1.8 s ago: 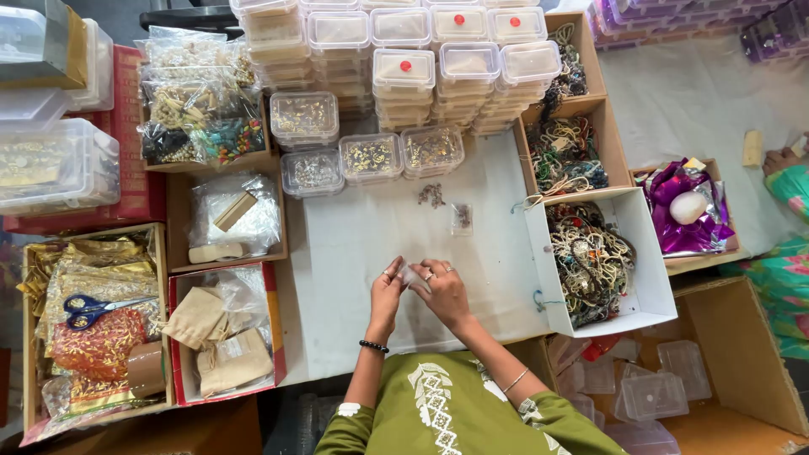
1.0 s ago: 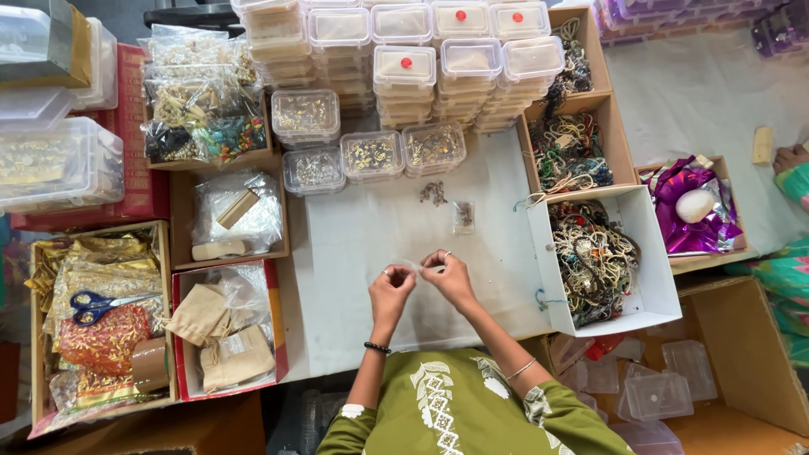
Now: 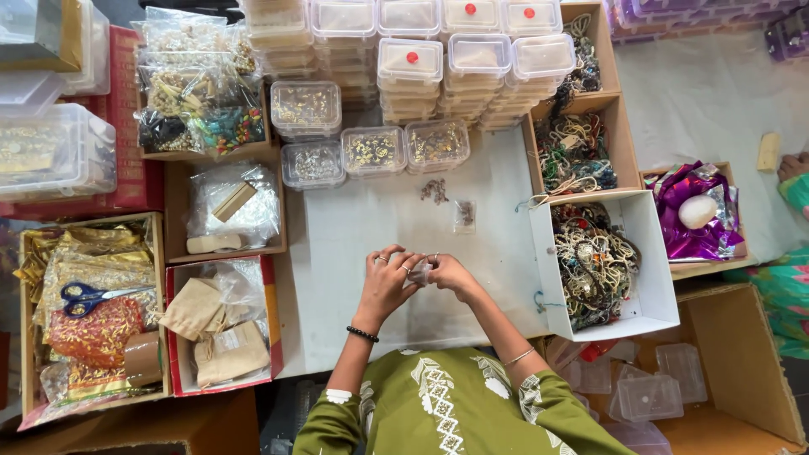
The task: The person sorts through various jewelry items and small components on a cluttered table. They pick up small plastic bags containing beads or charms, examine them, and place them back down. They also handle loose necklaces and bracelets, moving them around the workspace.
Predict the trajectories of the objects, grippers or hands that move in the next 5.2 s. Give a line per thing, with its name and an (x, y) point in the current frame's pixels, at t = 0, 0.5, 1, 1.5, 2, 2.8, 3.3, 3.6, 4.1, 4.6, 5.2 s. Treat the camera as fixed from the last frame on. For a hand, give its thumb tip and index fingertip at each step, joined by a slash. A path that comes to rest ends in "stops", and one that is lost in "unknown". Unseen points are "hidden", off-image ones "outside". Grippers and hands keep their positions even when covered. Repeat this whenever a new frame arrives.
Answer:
small clear plastic bag: (420, 270) (402, 263) (400, 251) (387, 250) (393, 253) (443, 264) (431, 259) (427, 256) (422, 252) stops
pale pink bead strand: (435, 191) (435, 191) (435, 191) (432, 188) (442, 190) (462, 255) (453, 253) (449, 253) (445, 249) (443, 245) (428, 249)
left hand: (420, 284)/(422, 255) (398, 273)/(391, 244) (408, 263)/(402, 235) (396, 254)/(384, 232) (405, 256)/(392, 237) (458, 278)/(449, 254) (445, 273)/(435, 251) (441, 271)/(431, 249) (435, 264)/(422, 242) stops
right hand: (425, 276)/(421, 271) (413, 270)/(418, 265) (414, 246)/(414, 249) (444, 186)/(440, 183) (466, 188)/(461, 184) (487, 245)/(474, 239) (489, 250)/(476, 244) (488, 252)/(474, 246) (490, 246)/(475, 240) (478, 246)/(464, 239) (439, 248)/(435, 245)

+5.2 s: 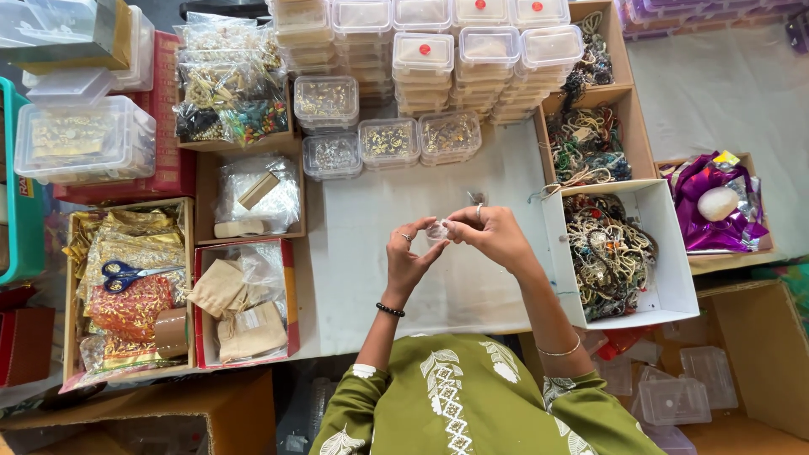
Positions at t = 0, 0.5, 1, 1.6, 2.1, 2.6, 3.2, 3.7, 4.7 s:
small clear plastic bag: (436, 234) (434, 232) (437, 233) (429, 272) (505, 217) (438, 267) (434, 205) stops
pale pink bead strand: (441, 230) (434, 230) (438, 234) (429, 271) (509, 218) (438, 269) (433, 202) stops
left hand: (446, 242)/(431, 220) (444, 238)/(429, 217) (401, 223)/(422, 216) (425, 255)/(431, 246) (408, 250)/(421, 242) (432, 260)/(437, 258) (393, 260)/(410, 266) (396, 258)/(413, 266) (440, 209)/(459, 209)
right hand: (450, 224)/(447, 223) (458, 230)/(450, 214) (451, 220)/(440, 210) (440, 281)/(422, 255) (457, 238)/(452, 239) (444, 255)/(447, 257) (465, 251)/(460, 248) (566, 167)/(564, 160) (487, 217)/(490, 205)

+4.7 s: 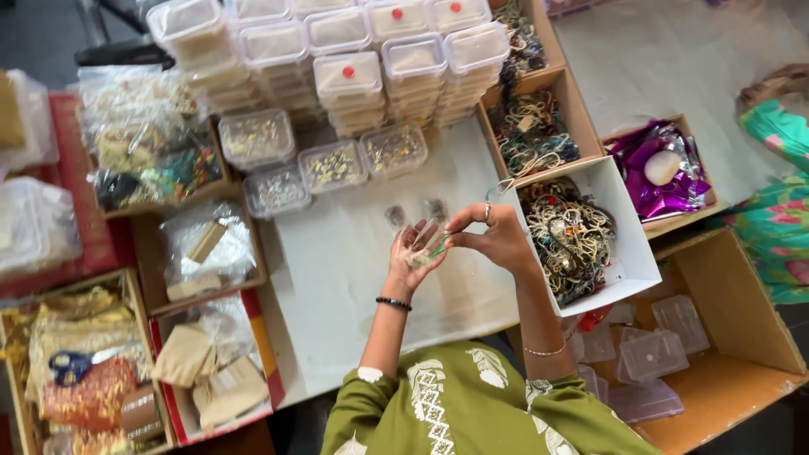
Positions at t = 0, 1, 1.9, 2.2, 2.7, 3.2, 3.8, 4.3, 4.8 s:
bright green bead necklace: (434, 250) (433, 262) (418, 249) (430, 263) (418, 272) (434, 284) (454, 254) (470, 229) (470, 229)
peach bead necklace: (417, 258) (374, 274) (374, 274) (374, 274) (374, 274) (374, 274) (384, 265) (396, 282) (421, 289)
left hand: (405, 227)/(424, 222) (413, 266)/(430, 253) (397, 263)/(415, 243) (430, 274)/(439, 270) (432, 291)/(417, 283) (373, 277)/(370, 266) (390, 287)/(385, 277) (366, 268)/(385, 273) (410, 278)/(414, 294)
right hand: (452, 241)/(452, 228) (433, 270)/(419, 242) (436, 267)/(421, 239) (433, 266)/(420, 234) (420, 263)/(404, 264) (434, 267)/(419, 262) (453, 246)/(470, 219) (404, 281)/(402, 275) (420, 275)/(420, 270)

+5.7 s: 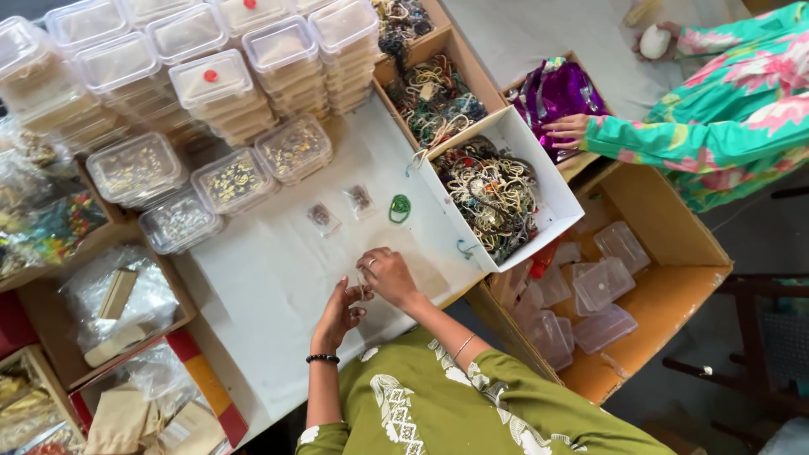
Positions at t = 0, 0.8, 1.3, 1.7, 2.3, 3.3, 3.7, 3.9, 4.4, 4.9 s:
peach bead necklace: (362, 288) (353, 276) (336, 254) (345, 239) stops
cream bead necklace with white pendant: hidden hidden hidden hidden (440, 85) (428, 158) (422, 188) (410, 194) (384, 242) (403, 153)
dark green bead necklace: hidden hidden hidden hidden hidden hidden hidden (382, 250) (367, 275) (359, 279)
left hand: (344, 277)/(369, 291) (345, 278)/(358, 274) (348, 260)/(345, 253) (349, 256)/(350, 249) (368, 278)/(366, 294) (369, 311)/(373, 302) (350, 304)/(337, 298) (344, 273)/(368, 284) (350, 290)/(362, 289) (353, 287)/(370, 286)
right hand: (365, 270)/(362, 266) (359, 267)/(350, 253) (372, 253)/(365, 247) (411, 247)/(405, 242) (450, 71)/(438, 53) (417, 207)/(438, 170) (403, 251)/(373, 239) (379, 284)/(370, 277) (347, 331)/(321, 329) (411, 139)/(409, 137)

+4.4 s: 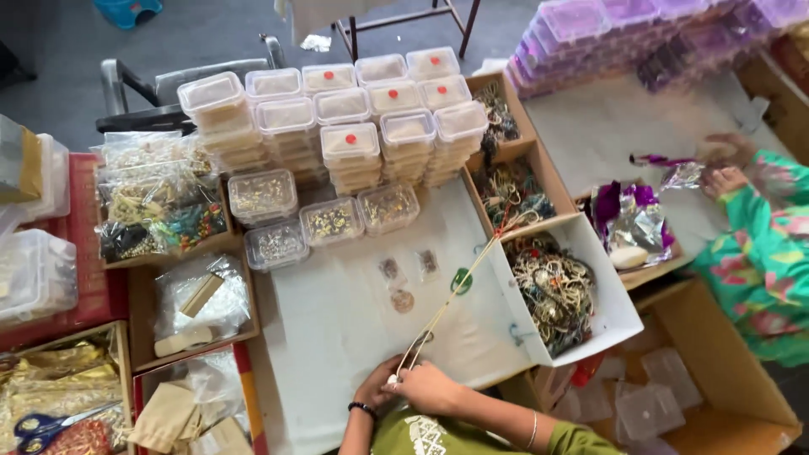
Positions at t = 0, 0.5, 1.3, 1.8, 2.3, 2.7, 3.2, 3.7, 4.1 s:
cream bead necklace with white pendant: (442, 310) (486, 228) (502, 195) (497, 184) (511, 166) (522, 155) (513, 217) (425, 334) (407, 341)
dark green bead necklace: (421, 341) (419, 343) (428, 332) (433, 316) (430, 323) (427, 335) (423, 340) (383, 352) (369, 358)
tangled dark red and black necklaces: hidden hidden hidden hidden hidden (504, 184) (497, 256) (397, 334) (342, 350)
left hand: (403, 355)/(415, 355) (412, 351)/(429, 352) (420, 347)/(439, 341) (427, 337)/(448, 334) (423, 337)/(445, 334) (419, 343)/(439, 345) (412, 323)/(418, 335) (386, 346)/(379, 336) (392, 341)/(390, 329)
right hand: (408, 394)/(382, 390) (502, 217)/(498, 216) (499, 183)/(498, 181) (497, 185)/(503, 178) (528, 146)/(534, 146) (553, 127)/(556, 123) (565, 172)/(568, 162) (469, 306)/(470, 310) (476, 302)/(478, 308)

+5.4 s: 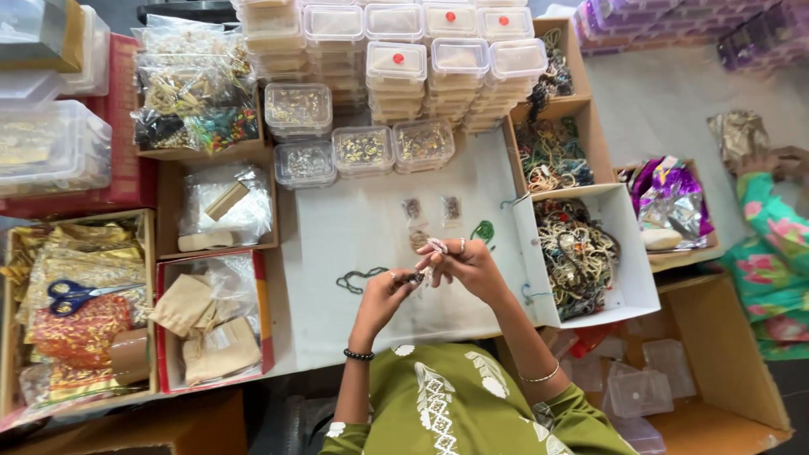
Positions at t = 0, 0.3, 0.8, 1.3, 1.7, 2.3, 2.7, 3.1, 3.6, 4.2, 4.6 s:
cream bead necklace with white pendant: (432, 257) (436, 263) (441, 265) (445, 271) (381, 286) (404, 281) (398, 288) (396, 283) (386, 282) (367, 279) (335, 283)
tangled dark red and black necklaces: (415, 277) (376, 277) (332, 278) (332, 288) stops
thin grey bead strand: hidden hidden (471, 243) (471, 243) (471, 243) (447, 272) (457, 278) (442, 276) (449, 264) (489, 253) (533, 227)
left hand: (418, 287)/(417, 272) (363, 280)/(364, 272) (369, 280)/(361, 266) (419, 286)/(423, 276) (326, 311)/(326, 299) (383, 294)/(389, 284) (393, 291)/(388, 297) (374, 276)/(376, 272) (369, 283)/(368, 281) (341, 274)/(344, 267) (290, 286)/(297, 280)
right hand: (437, 256)/(423, 255) (463, 252)/(460, 251) (492, 257)/(490, 253) (501, 258)/(500, 252) (496, 263)/(494, 262) (467, 279)/(468, 276) (460, 276)/(452, 268) (440, 264)/(440, 260) (467, 259)/(466, 257) (497, 245)/(495, 239) (542, 227)/(544, 222)

